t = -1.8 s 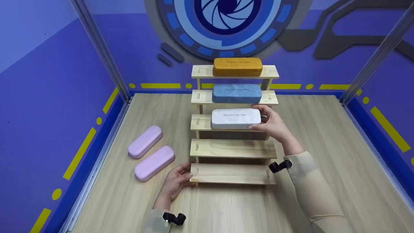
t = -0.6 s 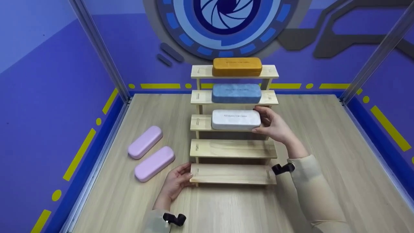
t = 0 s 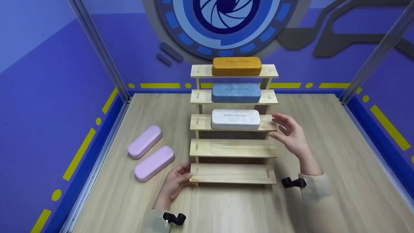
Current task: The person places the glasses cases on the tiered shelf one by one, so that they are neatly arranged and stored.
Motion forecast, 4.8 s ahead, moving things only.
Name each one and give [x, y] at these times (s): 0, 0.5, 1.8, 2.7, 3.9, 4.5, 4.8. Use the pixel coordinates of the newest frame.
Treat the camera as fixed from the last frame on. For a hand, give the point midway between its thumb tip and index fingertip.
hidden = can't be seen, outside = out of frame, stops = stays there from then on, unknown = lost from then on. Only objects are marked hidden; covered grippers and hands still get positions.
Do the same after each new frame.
left hand: [194, 171] [194, 171] [194, 171] [186, 169] [146, 169] [146, 172] [148, 173]
right hand: [274, 126] [284, 143] [271, 171] stops

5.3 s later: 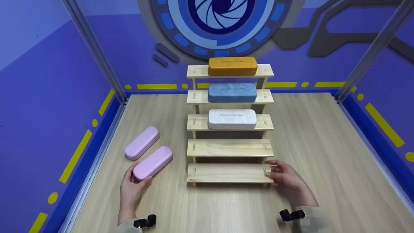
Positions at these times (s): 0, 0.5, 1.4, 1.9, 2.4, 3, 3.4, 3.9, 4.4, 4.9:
pink glasses case: [153, 163] [153, 160] [159, 152] [174, 148] [197, 146] [225, 147] [231, 146] stops
left hand: [146, 172] [146, 169] [150, 161] [162, 157] [185, 152] [213, 150] [220, 147] stops

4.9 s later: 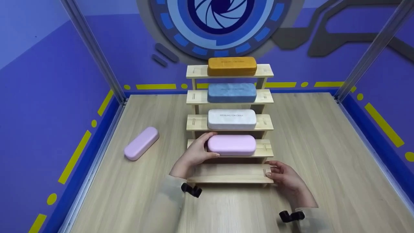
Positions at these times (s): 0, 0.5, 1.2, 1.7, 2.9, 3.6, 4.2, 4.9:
left hand: [221, 146] [221, 145] [215, 146] [205, 147] [156, 145] [131, 143] [134, 148] [136, 151]

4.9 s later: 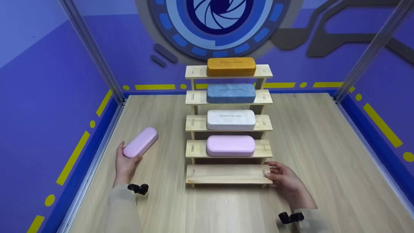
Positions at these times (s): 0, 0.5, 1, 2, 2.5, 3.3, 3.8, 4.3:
pink glasses case: [140, 143] [140, 144] [140, 147] [144, 142] [153, 138] [183, 144] [208, 154] [224, 163]
left hand: [135, 152] [136, 153] [136, 155] [138, 152] [146, 147] [172, 151] [196, 158] [212, 166]

